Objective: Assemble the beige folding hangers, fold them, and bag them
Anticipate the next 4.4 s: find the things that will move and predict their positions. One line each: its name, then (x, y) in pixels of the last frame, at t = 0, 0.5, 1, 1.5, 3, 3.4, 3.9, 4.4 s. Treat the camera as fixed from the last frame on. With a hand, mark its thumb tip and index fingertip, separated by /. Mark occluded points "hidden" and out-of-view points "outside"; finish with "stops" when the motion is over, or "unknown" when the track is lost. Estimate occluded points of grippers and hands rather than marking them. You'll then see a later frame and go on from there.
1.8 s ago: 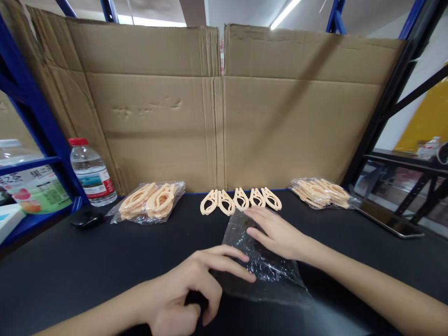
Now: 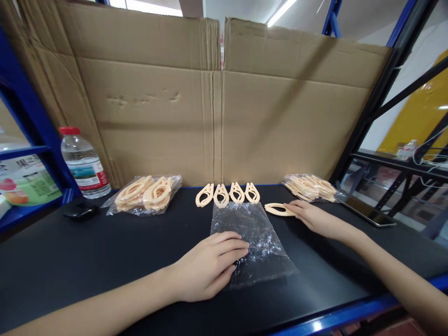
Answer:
beige folding hanger: (281, 210) (298, 235) (264, 288) (260, 232) (257, 228) stops
beige folding hanger: (252, 193) (252, 193) (252, 193) (252, 193) (282, 210) (306, 226) (238, 251) (226, 229)
left hand: (232, 267)/(253, 256) (233, 269)/(256, 250) (231, 271)/(253, 241) (232, 273)/(254, 240) (226, 267)/(245, 267) (219, 274)/(255, 256) (222, 273)/(253, 253) (221, 272)/(251, 250)
right hand: (295, 213)/(282, 208) (321, 246)/(313, 242) (272, 311)/(257, 311) (249, 259)/(246, 249) (299, 213)/(285, 209) (324, 230)/(315, 225) (244, 295)/(237, 284) (232, 269)/(227, 261)

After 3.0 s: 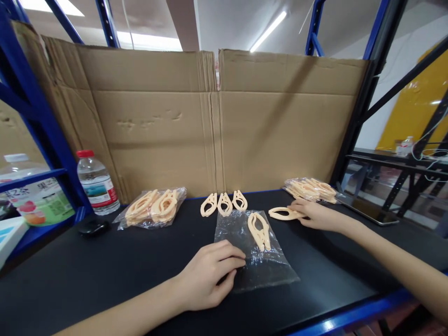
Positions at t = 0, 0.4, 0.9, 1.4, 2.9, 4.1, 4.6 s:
beige folding hanger: (285, 214) (304, 227) (244, 255) (232, 235) (228, 231) stops
beige folding hanger: (239, 201) (239, 201) (239, 201) (239, 201) (269, 204) (255, 227) (255, 228)
left hand: (234, 270)/(251, 269) (228, 278)/(260, 258) (231, 277)/(258, 255) (229, 275)/(256, 252) (231, 279)/(259, 274) (230, 276)/(260, 249) (232, 279)/(263, 260)
right hand: (301, 216)/(288, 212) (322, 229)/(313, 225) (252, 294)/(245, 285) (240, 273)/(235, 266) (282, 205)/(273, 205) (257, 252)/(254, 250) (248, 204)/(240, 202)

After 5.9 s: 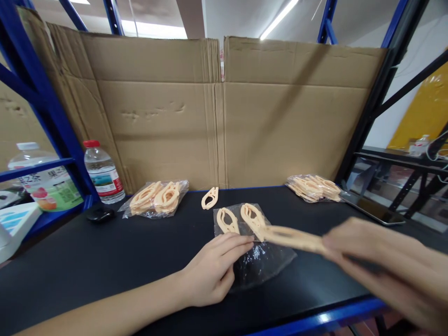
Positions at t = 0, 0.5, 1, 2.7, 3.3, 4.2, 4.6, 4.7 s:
clear plastic bag: (251, 243) (247, 234) (244, 234) (250, 242) (246, 244) (244, 230) (240, 227) (239, 226)
beige folding hanger: (298, 240) (230, 225) (227, 223) (227, 221) (227, 221) hidden hidden hidden
beige folding hanger: (210, 198) (210, 198) (210, 198) (269, 273) (250, 219) hidden hidden hidden
left hand: (228, 267)/(257, 247) (228, 262)/(254, 238) (227, 264)/(254, 239) (230, 260)/(255, 240) (228, 257)/(250, 247) (215, 245)/(212, 246) (215, 242)/(218, 250) (216, 249)/(220, 248)
right hand: (323, 242)/(314, 235) (249, 262)/(245, 258) (255, 265)/(239, 261) (297, 308)/(281, 314) (270, 247)/(263, 249) (274, 230)/(281, 227) (269, 232)/(268, 235) (271, 238)/(264, 235)

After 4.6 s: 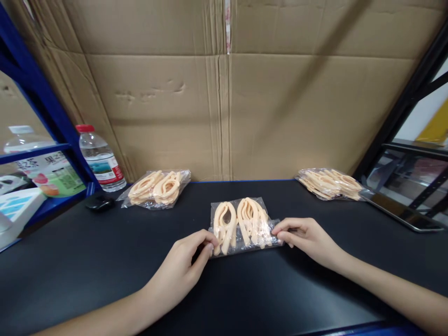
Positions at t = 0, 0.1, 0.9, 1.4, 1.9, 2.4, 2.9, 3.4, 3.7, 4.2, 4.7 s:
clear plastic bag: (242, 227) (242, 226) (239, 225) (238, 223) (240, 222) (244, 224) (244, 233) (218, 238) (196, 233) (153, 210) (149, 183)
left hand: (213, 244)/(217, 252) (214, 251)/(218, 250) (207, 253)/(216, 249) (209, 245)/(216, 246) (210, 241)/(219, 240) (209, 241)/(216, 243) (197, 241)/(206, 236) (170, 220)/(175, 210) (152, 200)/(157, 188) (124, 180)/(127, 177) (130, 157)/(131, 158)
right hand: (277, 234)/(274, 237) (278, 242)/(270, 237) (277, 239)/(265, 234) (277, 236)/(265, 231) (281, 233)/(271, 233) (288, 233)/(280, 236) (296, 229)/(283, 232) (265, 202)/(258, 208) (234, 187)/(228, 193) (189, 170)/(183, 173) (181, 156)/(181, 154)

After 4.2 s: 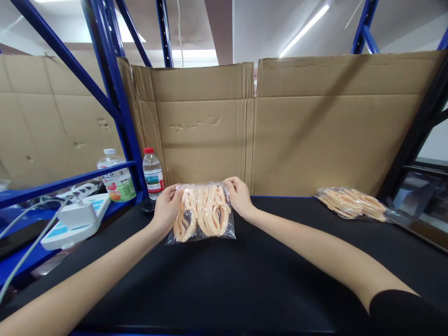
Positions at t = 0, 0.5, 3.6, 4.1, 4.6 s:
clear plastic bag: (202, 212) (192, 191) stops
left hand: (185, 188)/(183, 186) (181, 171)/(180, 172) (185, 181)/(181, 180) (192, 172)/(192, 167) (266, 244)/(273, 242)
right hand: (228, 182)/(223, 184) (217, 171)/(217, 170) (214, 178)/(214, 180) (219, 179)/(219, 181) (267, 206)/(268, 210)

